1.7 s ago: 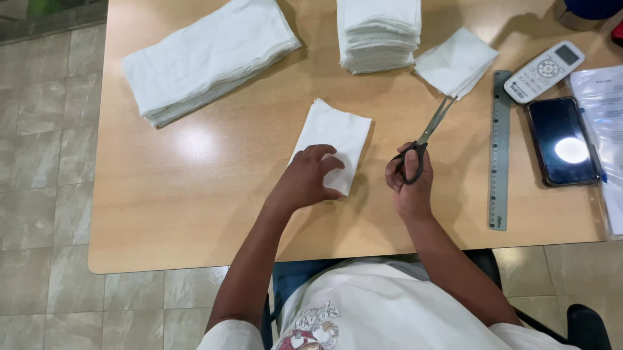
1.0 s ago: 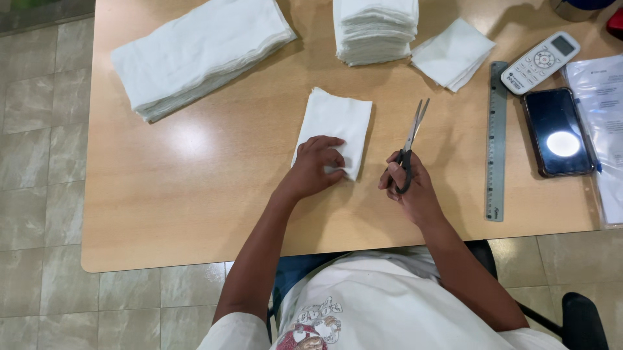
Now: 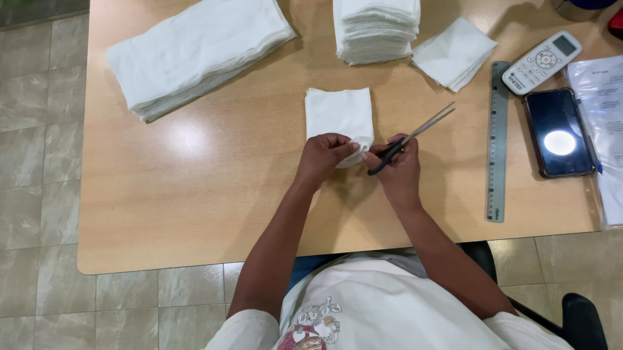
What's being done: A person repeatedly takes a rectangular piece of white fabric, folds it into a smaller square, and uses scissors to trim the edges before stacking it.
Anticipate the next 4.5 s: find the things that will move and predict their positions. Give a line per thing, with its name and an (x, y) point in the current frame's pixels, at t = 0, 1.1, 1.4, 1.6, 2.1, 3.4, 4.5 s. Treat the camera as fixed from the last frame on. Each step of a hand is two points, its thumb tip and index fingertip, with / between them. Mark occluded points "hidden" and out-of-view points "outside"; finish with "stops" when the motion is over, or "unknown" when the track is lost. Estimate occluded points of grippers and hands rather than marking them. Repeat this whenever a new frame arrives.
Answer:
black-handled scissors: (404, 142) (389, 176) (384, 178) (390, 170) (391, 164) (389, 164) (385, 159)
left hand: (358, 148)/(355, 149) (364, 137)/(362, 135) (366, 137)/(363, 136) (365, 141)/(362, 138) (365, 143)/(363, 140) (366, 149)/(370, 122) (367, 157)/(372, 127)
right hand: (362, 152)/(390, 140) (397, 186)/(372, 189) (394, 186)/(368, 192) (398, 173)/(373, 180) (401, 167)/(374, 175) (392, 168)/(374, 178) (388, 161)/(369, 172)

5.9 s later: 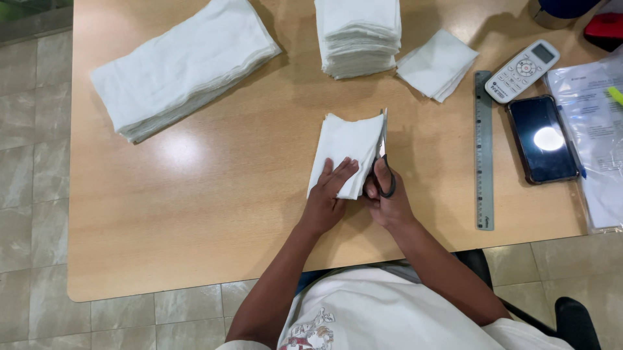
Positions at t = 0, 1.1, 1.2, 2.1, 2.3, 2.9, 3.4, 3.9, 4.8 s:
black-handled scissors: (381, 156) (374, 185) (373, 181) (417, 140) stops
white fabric piece: (348, 156) (342, 159) (342, 159) (353, 159) (348, 147) outside stops
white fabric piece: (185, 65) (185, 65) (185, 65) (185, 65) (185, 65) (185, 65) (185, 65) (183, 62) (212, 86)
stack of long white fabric strips: (186, 72) (186, 72) (186, 72) (186, 72) (186, 72) (186, 72) (186, 72) (185, 69) (217, 95)
left hand: (348, 185)/(360, 165) (379, 179)/(389, 160) (378, 178)/(389, 158) (344, 163)/(340, 151) (352, 151)/(344, 122) outside (350, 8)/outside (266, 67)/(249, 39) (262, 86)/(266, 85)
right hand: (380, 155)/(369, 175) (378, 214)/(387, 202) (378, 216)/(386, 205) (378, 167)/(389, 149) (369, 152)/(379, 136) outside outside (357, 85)/(362, 66) (311, 87)/(309, 80)

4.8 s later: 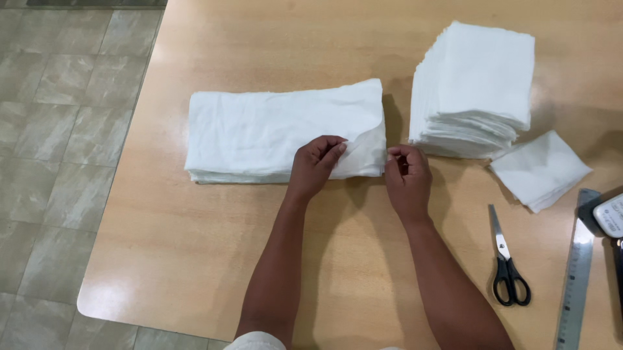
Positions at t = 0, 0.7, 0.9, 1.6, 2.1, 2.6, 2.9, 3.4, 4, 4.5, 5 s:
white fabric piece: (286, 128) (286, 131) (286, 130) (284, 129) (276, 133) (375, 267) (424, 346) (423, 347) outside outside (361, 278)
stack of long white fabric strips: (286, 135) (286, 135) (286, 135) (286, 135) (286, 135) (264, 133) (274, 114) (264, 114) stops
left hand: (341, 146)/(345, 145) (336, 153)/(338, 133) (343, 155)/(346, 151) (342, 147)/(341, 144) (376, 186)/(372, 180) (382, 137)/(361, 58) (316, 149)/(315, 121) (418, 307)/(440, 258) (440, 342)/(441, 289) (278, 326)/(272, 320) (262, 238)/(260, 236)
right hand: (393, 159)/(392, 151) (390, 157)/(399, 145) (387, 153)/(399, 144) (400, 149)/(394, 142) (358, 137)/(361, 137) (507, 269)/(501, 201) (520, 327)/(516, 271) (506, 326)/(492, 314) (483, 324)/(476, 316) (613, 323)/(612, 303) (462, 270)/(477, 254)

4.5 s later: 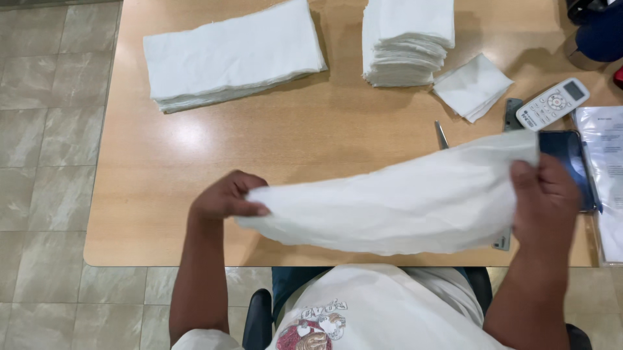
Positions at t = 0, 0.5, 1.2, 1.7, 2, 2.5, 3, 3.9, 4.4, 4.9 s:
white fabric piece: (394, 204) (336, 183) (343, 179) (318, 178) (317, 178) (318, 176) (320, 175) (318, 174) (317, 176) (335, 173)
left hand: (265, 213)/(260, 212) (246, 169)/(245, 169) (399, 236)/(380, 172) (337, 173)/(328, 154) (336, 176)/(327, 155) (344, 175)/(329, 152) (335, 191)/(312, 162) (389, 178)/(380, 147) (377, 182)/(352, 147) (305, 165)/(275, 146)
right hand: (517, 164)/(519, 155) (419, 173)/(430, 159) (422, 172)/(443, 152) (349, 188)/(359, 159) (382, 157)/(387, 147) (371, 147)/(382, 134) (386, 136)/(392, 128) (399, 127)/(396, 123) (393, 135)/(394, 131) (389, 165)/(399, 152)

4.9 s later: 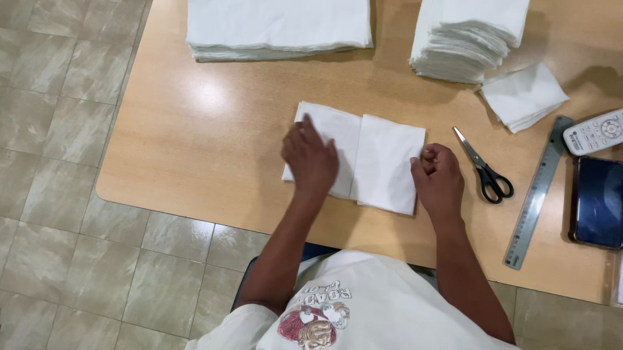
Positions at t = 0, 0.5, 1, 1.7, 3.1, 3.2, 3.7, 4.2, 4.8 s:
white fabric piece: (358, 157) (384, 162) (392, 166) (397, 166) (385, 148) (384, 147) (393, 146) stops
left hand: (329, 143)/(304, 117) (370, 157)/(365, 143) (364, 165)/(364, 157) (388, 196)/(389, 190) (400, 203)/(402, 173) (394, 191)/(399, 179) (402, 165)/(404, 166) (375, 197)/(385, 164) (366, 164)/(370, 158)
right hand: (416, 160)/(429, 149) (431, 160)/(425, 152) (410, 167)/(417, 148) (419, 170)/(430, 148) (426, 197)/(429, 175) (408, 203)/(419, 179) (424, 182)/(426, 169) (410, 176)/(416, 173) (415, 178)/(420, 168)

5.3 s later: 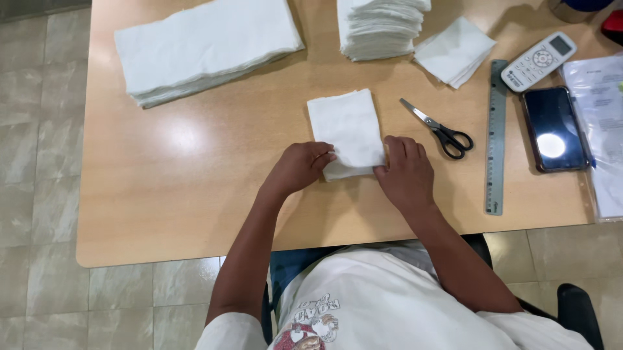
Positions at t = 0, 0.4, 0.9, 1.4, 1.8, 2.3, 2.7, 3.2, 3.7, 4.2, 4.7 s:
black-handled scissors: (436, 127) (436, 127) (438, 127) (448, 152) (413, 200) (406, 179) (406, 177) (401, 179) (400, 169) (400, 158) (397, 151)
white fabric piece: (347, 134) (349, 129) (351, 129) (351, 129) (348, 127) (351, 127) (349, 128) (350, 129) (354, 131) (361, 134) (359, 137)
left hand: (332, 157)/(335, 154) (376, 168)/(369, 150) (379, 162)/(382, 155) (382, 156)/(382, 149) (381, 151)/(380, 149) (383, 158)/(382, 153) (382, 161)/(386, 146) (379, 161)/(385, 146) (381, 163)/(386, 149) (380, 163)/(388, 150) (368, 165)/(382, 155)
right hand: (385, 161)/(388, 142) (393, 158)/(390, 146) (459, 150)/(458, 137) (453, 171)/(468, 171) (423, 211)/(399, 223) (428, 176)/(391, 194) (422, 176)/(394, 191) (408, 180)/(389, 194) (409, 165)/(387, 180) (410, 151)/(384, 167) (401, 142)/(392, 164)

